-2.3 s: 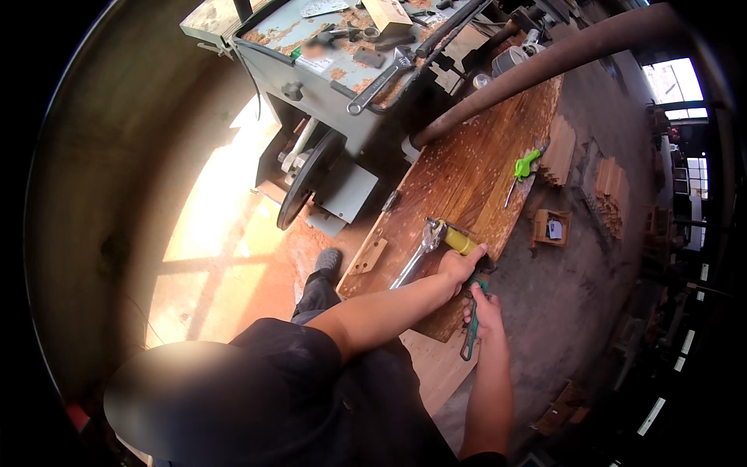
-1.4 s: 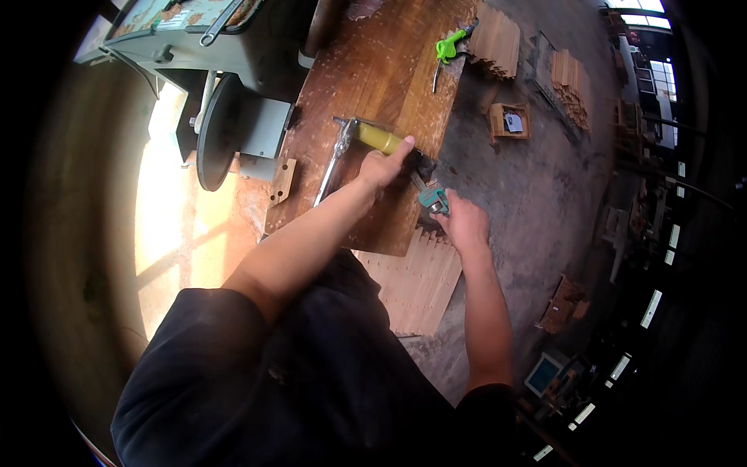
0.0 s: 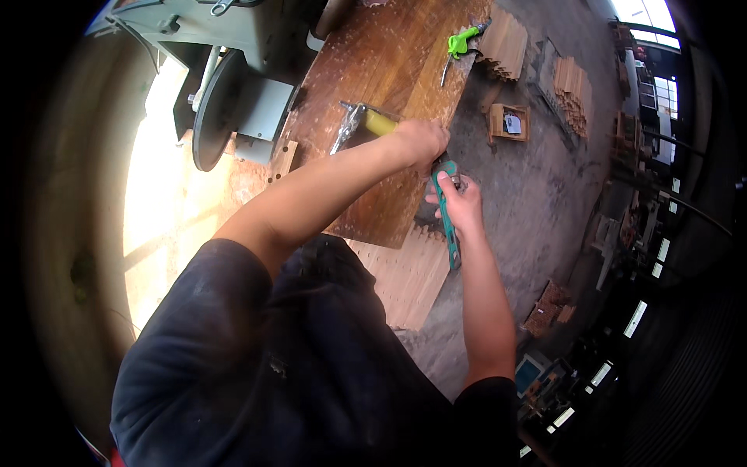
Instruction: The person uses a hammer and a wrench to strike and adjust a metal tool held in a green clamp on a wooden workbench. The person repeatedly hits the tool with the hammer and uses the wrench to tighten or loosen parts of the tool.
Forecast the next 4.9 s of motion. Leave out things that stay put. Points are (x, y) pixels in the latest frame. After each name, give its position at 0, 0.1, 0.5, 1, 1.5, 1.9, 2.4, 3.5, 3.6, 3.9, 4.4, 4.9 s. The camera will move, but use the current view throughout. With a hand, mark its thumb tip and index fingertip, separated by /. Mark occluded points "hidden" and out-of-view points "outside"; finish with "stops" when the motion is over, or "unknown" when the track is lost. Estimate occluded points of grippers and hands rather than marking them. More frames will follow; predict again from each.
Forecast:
green pipe wrench: (445, 205) (446, 205) (446, 205) (457, 206) (411, 231) (412, 240) (445, 187) (447, 189) (448, 190) (449, 197) (441, 202) (441, 199)
yellow pneumatic tool: (386, 126) (386, 126) (387, 126) (382, 124) (382, 124) (382, 124) hidden (372, 120) (372, 120) (375, 121) (382, 128) (385, 130)
left hand: (422, 177)/(439, 143) (424, 177)/(437, 145) (425, 174)/(433, 151) (456, 148)/(454, 140) (445, 170)/(435, 170) (447, 186)/(438, 182) (427, 152)/(453, 130) (438, 150)/(459, 147) (437, 150)/(458, 149) (438, 149)/(453, 148) (413, 182)/(436, 156) (421, 176)/(431, 159)
right hand: (440, 175)/(442, 182) (442, 177)/(447, 184) (445, 181)/(455, 192) (463, 182)/(465, 191) (429, 220)/(417, 218) (432, 225)/(419, 227) (458, 165)/(454, 175) (454, 168)/(454, 184) (453, 168)/(455, 183) (456, 172)/(450, 191) (440, 178)/(443, 191) (443, 172)/(450, 185)

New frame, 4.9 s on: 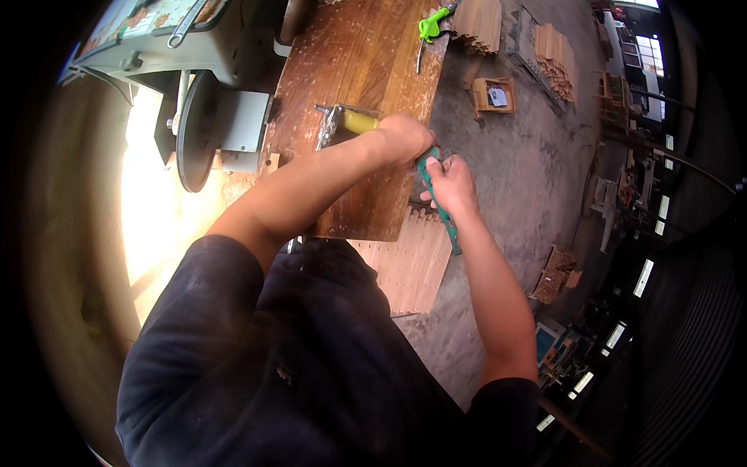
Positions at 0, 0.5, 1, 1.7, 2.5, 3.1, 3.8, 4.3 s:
green pipe wrench: (432, 187) (441, 190) (438, 186) (442, 189) (449, 188) (458, 181) (459, 186) (458, 188)
silver adjustable wrench: (323, 139) (323, 139) (323, 139) (323, 139) (323, 139) (316, 152) stops
left hand: (408, 166)/(417, 147) (407, 158)/(414, 145) (407, 159)/(414, 143) (406, 161)/(409, 146) (317, 178)/(300, 141) (312, 185)/(299, 189) stops
right hand: (430, 159)/(439, 172) (431, 154)/(432, 177) (440, 149)/(430, 175) (452, 168)/(442, 175) (470, 196)/(444, 196) (494, 174)/(465, 190) (495, 167)/(469, 188) (499, 170)/(476, 187)

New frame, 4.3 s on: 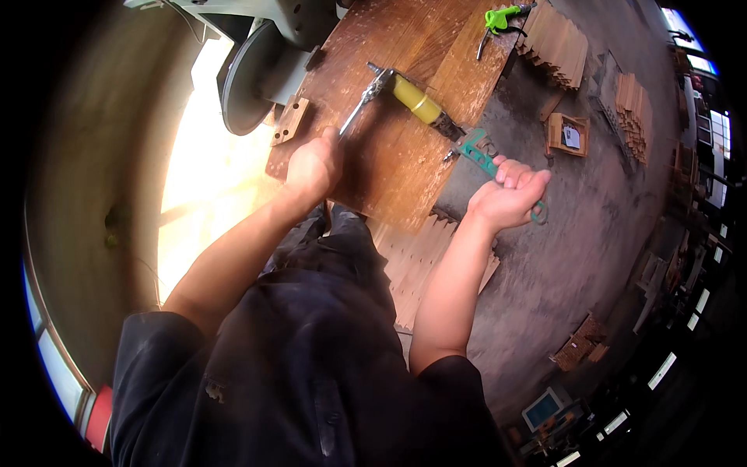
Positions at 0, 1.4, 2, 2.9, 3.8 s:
green pipe wrench: (490, 167) (445, 31) stops
silver adjustable wrench: (355, 113) (343, 111) (339, 121) (347, 119) (336, 128)
left hand: (341, 142)/(330, 146) (339, 143)/(326, 147) (333, 150)/(319, 152) (340, 149)/(323, 157) (317, 157)/(308, 159)
right hand: (548, 173)/(518, 188) (477, 67)/(478, 73) (455, 114)/(439, 133) (453, 130)/(439, 149) (425, 134)/(430, 141)

